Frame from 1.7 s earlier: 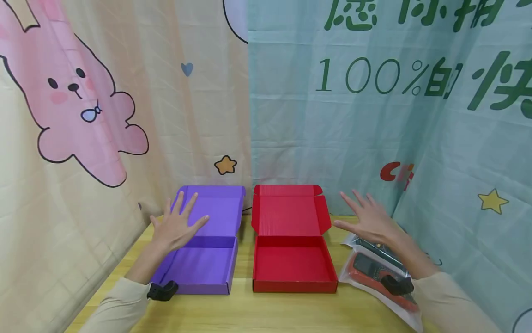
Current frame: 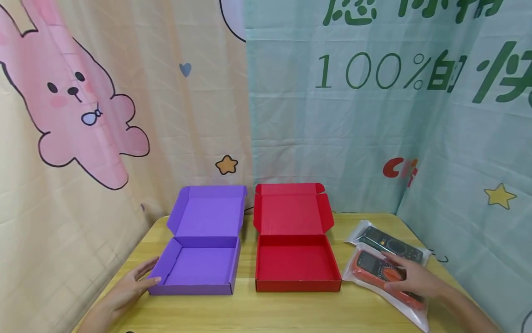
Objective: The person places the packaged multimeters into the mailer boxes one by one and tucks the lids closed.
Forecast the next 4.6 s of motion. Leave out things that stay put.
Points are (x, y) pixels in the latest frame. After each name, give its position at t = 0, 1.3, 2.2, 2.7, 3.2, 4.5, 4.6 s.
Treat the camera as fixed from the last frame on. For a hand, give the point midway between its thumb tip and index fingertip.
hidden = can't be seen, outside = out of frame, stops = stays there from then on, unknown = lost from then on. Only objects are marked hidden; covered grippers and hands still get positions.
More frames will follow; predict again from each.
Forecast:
bagged orange multimeter: (386, 279) (387, 267) (361, 243) (342, 233) (319, 226) (282, 231) (280, 231)
right hand: (385, 269) (384, 264) (356, 242) (336, 232) (315, 225) (279, 231) (276, 232)

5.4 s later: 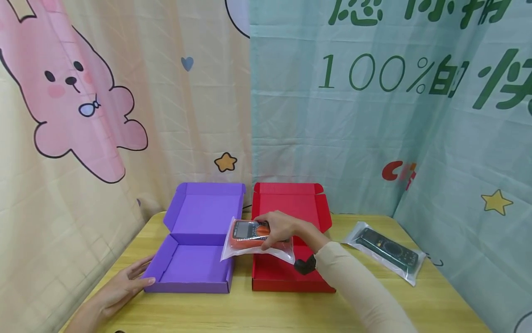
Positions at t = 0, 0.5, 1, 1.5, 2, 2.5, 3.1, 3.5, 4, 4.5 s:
bagged orange multimeter: (258, 238) (237, 240) (216, 244) (201, 248) (194, 256) (195, 260) stops
left hand: (150, 269) (150, 269) (150, 270) (151, 269) (150, 269) (150, 270) (151, 271) (151, 255) (155, 226) (163, 216)
right hand: (254, 238) (234, 239) (213, 244) (199, 247) (192, 255) (192, 260) (192, 256) (199, 243) (218, 219) (239, 208)

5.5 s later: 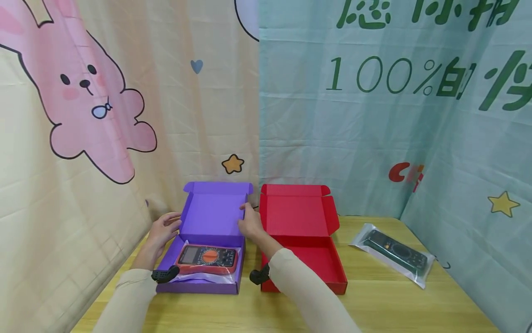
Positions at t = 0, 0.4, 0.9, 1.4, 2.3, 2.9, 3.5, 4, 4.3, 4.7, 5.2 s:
purple mailer box: (209, 244) (209, 242) (208, 241) (206, 240) (203, 243) (199, 251) (199, 253) (199, 259) (198, 261) stops
left hand: (178, 219) (177, 218) (177, 221) (174, 225) (170, 234) (168, 241) (154, 228) (150, 232) (148, 242) (148, 253) (153, 257)
right hand: (237, 215) (241, 212) (239, 213) (238, 216) (235, 226) (234, 235) (230, 230) (230, 237) (229, 245) (229, 256) (230, 274)

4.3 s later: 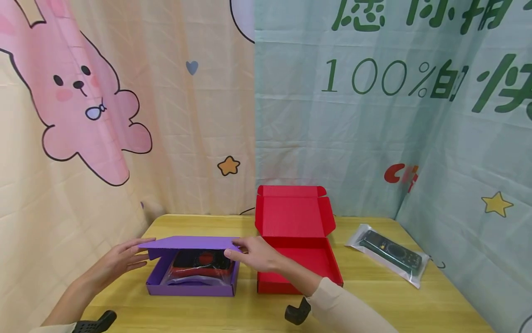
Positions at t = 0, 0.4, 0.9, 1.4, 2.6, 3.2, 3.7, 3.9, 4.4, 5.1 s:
left hand: (143, 244) (143, 256) (148, 260) (150, 267) (146, 291) (145, 291) (144, 280) (152, 273) (162, 279) (163, 278)
right hand: (225, 247) (225, 258) (226, 276) (225, 271) (218, 281) (218, 281) (221, 277) (228, 280) (241, 302) (228, 302)

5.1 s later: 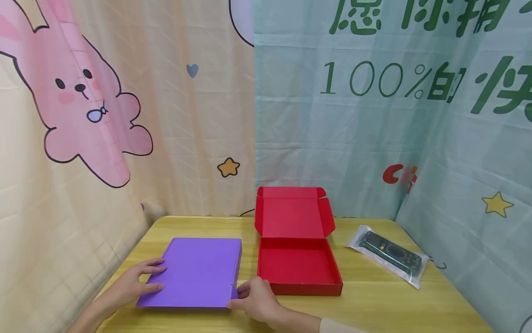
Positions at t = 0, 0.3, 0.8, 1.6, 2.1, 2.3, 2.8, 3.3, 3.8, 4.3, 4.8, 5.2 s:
purple mailer box: (195, 271) (195, 271) (195, 270) (196, 271) (196, 269) (196, 268) (197, 263) (198, 253) stops
left hand: (162, 279) (162, 279) (162, 278) (157, 280) (157, 285) (158, 286) (159, 281) (161, 268) (162, 264) (169, 244) (185, 228) (194, 227)
right hand: (228, 303) (226, 303) (226, 304) (215, 288) (218, 287) (217, 286) (217, 281) (216, 268) (216, 263) (221, 249) (236, 237) (249, 232)

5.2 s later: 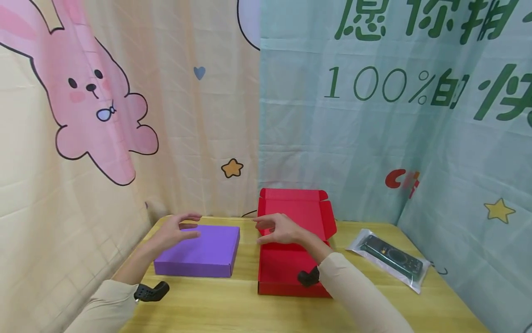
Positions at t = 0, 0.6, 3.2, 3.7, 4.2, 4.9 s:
bagged dark green multimeter: (391, 258) (391, 258) hidden (386, 247) (383, 235) (370, 227)
left hand: (198, 225) (218, 223) (261, 269) stops
right hand: (252, 232) (276, 229) unknown

